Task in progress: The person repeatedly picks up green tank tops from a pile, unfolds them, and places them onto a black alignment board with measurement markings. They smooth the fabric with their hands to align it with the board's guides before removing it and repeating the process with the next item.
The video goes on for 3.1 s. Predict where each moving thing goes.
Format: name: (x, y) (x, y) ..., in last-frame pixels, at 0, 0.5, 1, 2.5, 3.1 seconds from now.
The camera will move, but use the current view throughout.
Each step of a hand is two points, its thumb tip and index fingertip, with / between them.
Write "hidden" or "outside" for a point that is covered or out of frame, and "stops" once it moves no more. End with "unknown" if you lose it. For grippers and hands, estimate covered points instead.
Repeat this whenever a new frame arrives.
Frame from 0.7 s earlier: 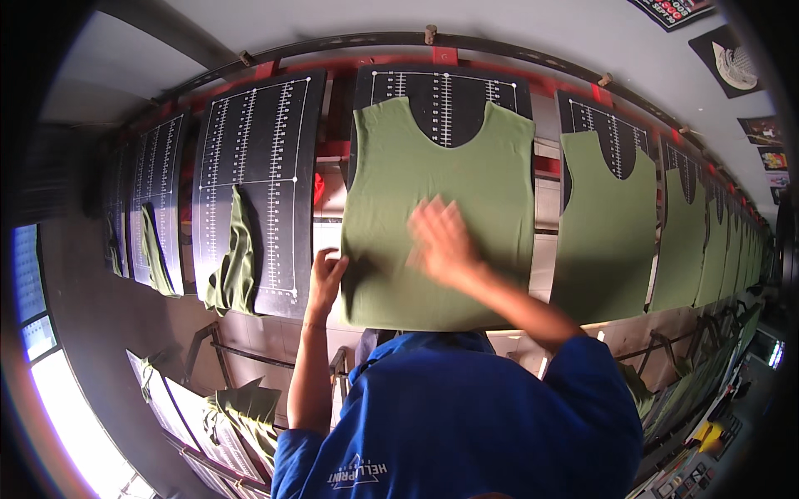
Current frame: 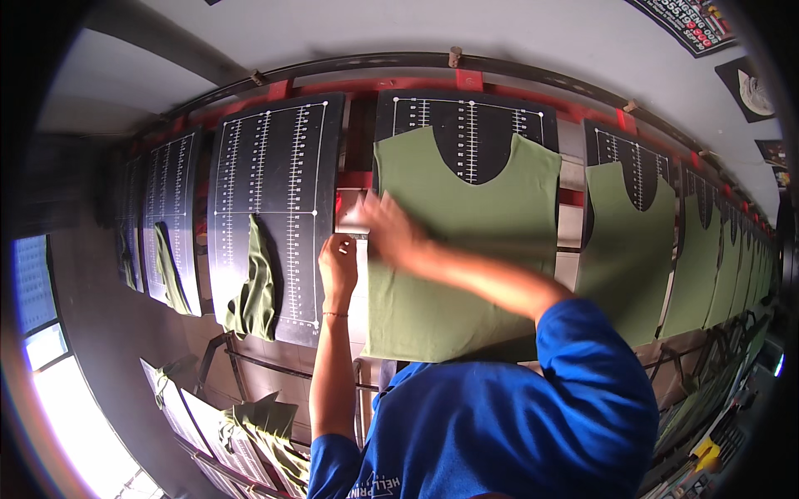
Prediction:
left hand: (351, 243)/(349, 243) (365, 325)/(365, 323) (465, 315)/(457, 283) (294, 343)/(270, 338) (240, 329)/(244, 319)
right hand: (369, 252)/(362, 213) (512, 165)/(520, 130) (539, 254)/(554, 238) (461, 359)/(471, 328) (292, 296)/(298, 303)

